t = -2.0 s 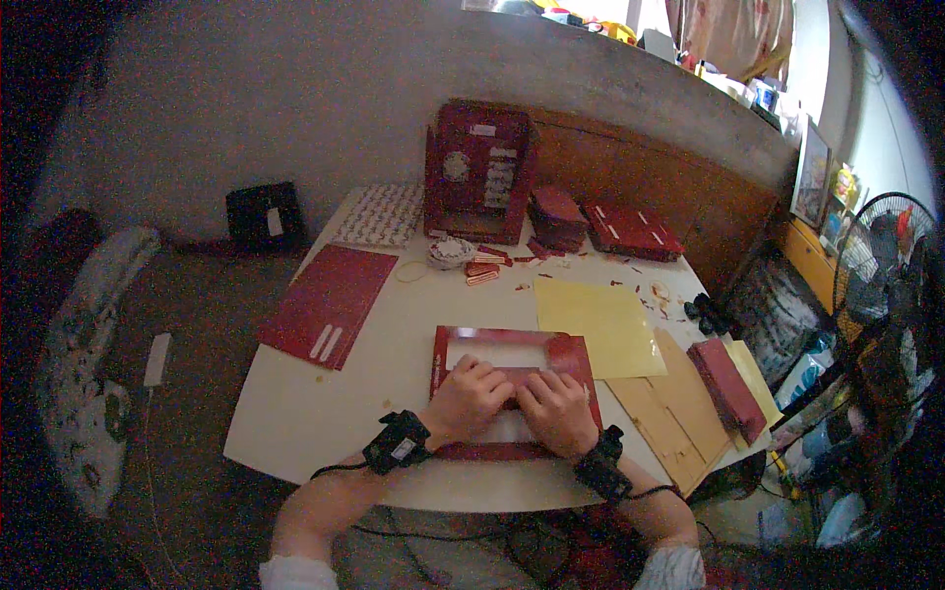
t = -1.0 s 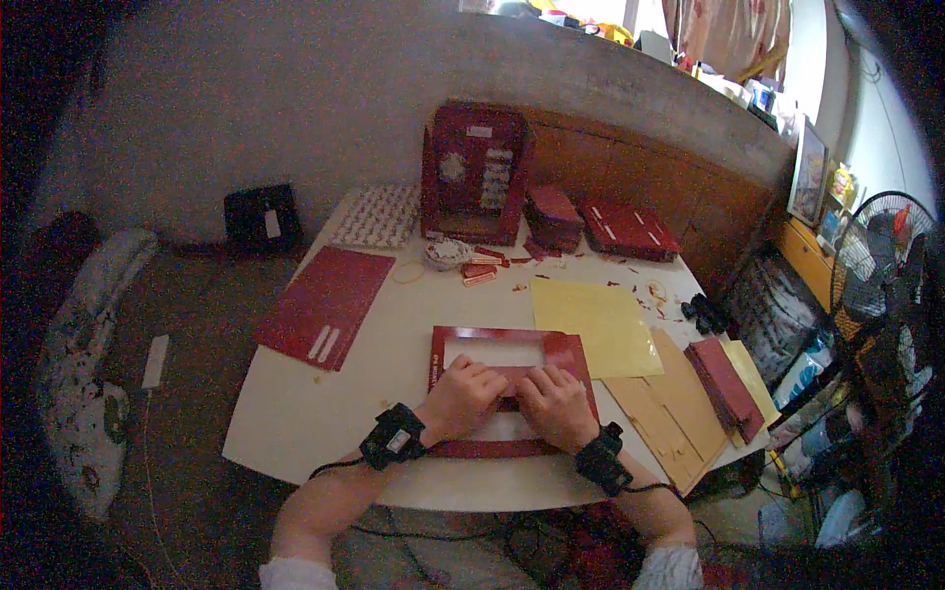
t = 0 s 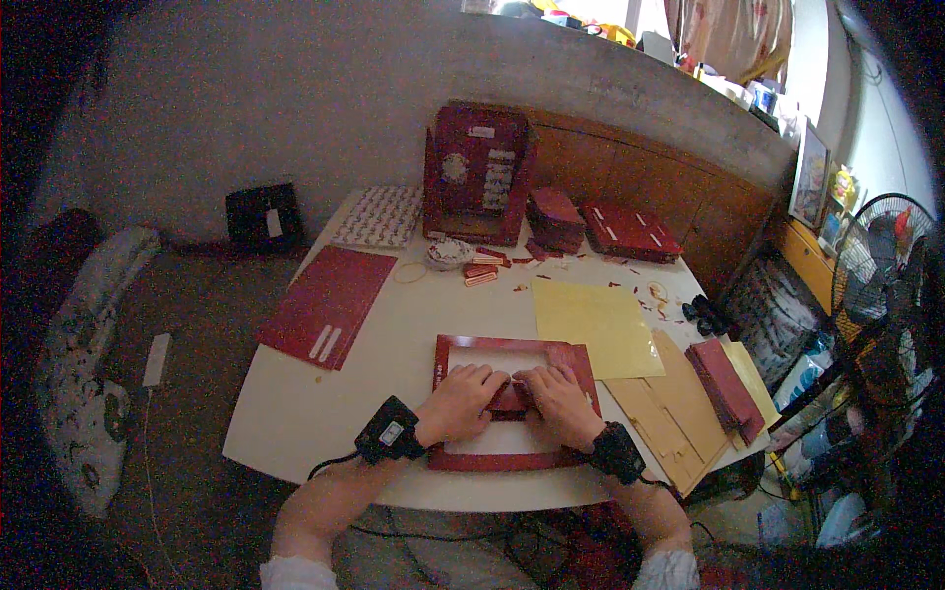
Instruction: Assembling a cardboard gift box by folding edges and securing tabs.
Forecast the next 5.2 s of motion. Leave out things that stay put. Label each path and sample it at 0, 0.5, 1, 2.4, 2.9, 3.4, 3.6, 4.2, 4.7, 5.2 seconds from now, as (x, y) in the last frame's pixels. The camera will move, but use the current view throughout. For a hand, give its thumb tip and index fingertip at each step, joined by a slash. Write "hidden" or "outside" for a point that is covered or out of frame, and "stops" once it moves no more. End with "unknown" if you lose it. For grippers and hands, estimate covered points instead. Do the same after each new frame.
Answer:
left hand: (485, 410)/(502, 380) (483, 409)/(501, 379) (488, 403)/(507, 375) (468, 375)/(466, 369) (468, 376)/(468, 373) (485, 415)/(491, 396) (482, 411)/(489, 395) (482, 391)/(480, 387) (470, 392)/(473, 383) (469, 393)/(468, 382)
right hand: (535, 406)/(520, 375) (531, 406)/(516, 369) (530, 406)/(517, 374) (551, 385)/(538, 367) (553, 386)/(539, 375) (535, 408)/(540, 389) (530, 415)/(531, 396) (530, 400)/(531, 394) (542, 397)/(543, 386) (544, 395)/(545, 385)

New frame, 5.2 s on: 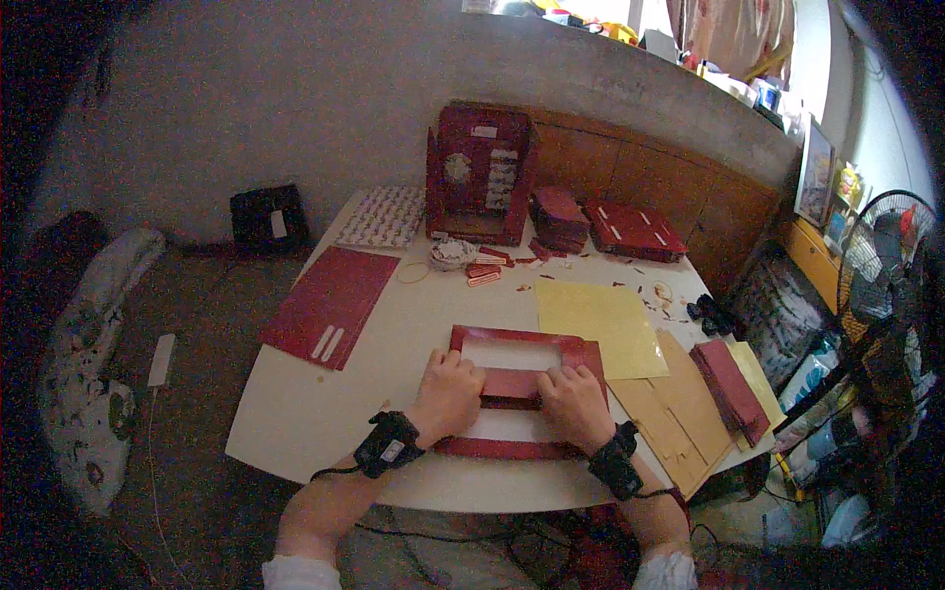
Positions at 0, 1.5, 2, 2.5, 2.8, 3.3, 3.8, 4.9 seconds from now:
red cardboard box panel with window cutouts and center strip: (520, 389) (523, 385) (488, 374) (471, 390) (472, 399) (491, 391) (512, 366) (511, 363)
left hand: (471, 393)/(470, 383) (509, 415)/(516, 374) (502, 401)/(488, 353) (469, 397)/(492, 372) (467, 403)/(486, 387) (471, 373)/(477, 360) (502, 413)/(499, 387) (497, 400)/(508, 364)
right hand: (546, 395)/(547, 385) (585, 366)/(595, 360) (558, 383)/(565, 369) (538, 419)/(535, 410) (549, 399)/(546, 385) (525, 441)/(519, 402) (532, 419)/(534, 388) (522, 408)/(518, 363)

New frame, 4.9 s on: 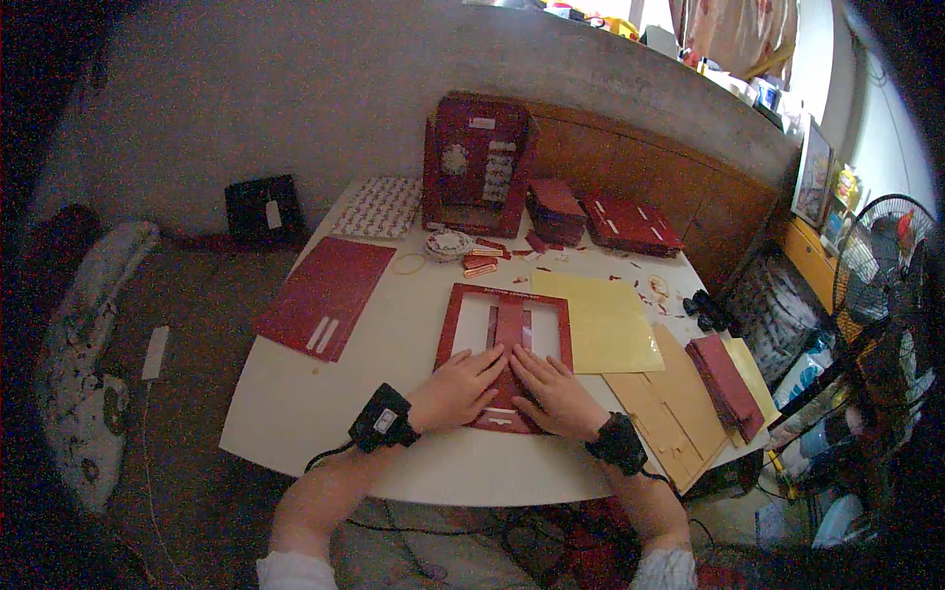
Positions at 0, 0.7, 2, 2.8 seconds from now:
red cardboard box panel with window cutouts and center strip: (506, 355) (503, 381) stops
left hand: (492, 392)/(504, 356) (492, 362)/(490, 342) (498, 373)/(504, 340) (506, 387)/(505, 342)
right hand: (518, 400)/(514, 356) (522, 376)/(520, 357) (514, 381)/(508, 349) (515, 390)/(511, 348)

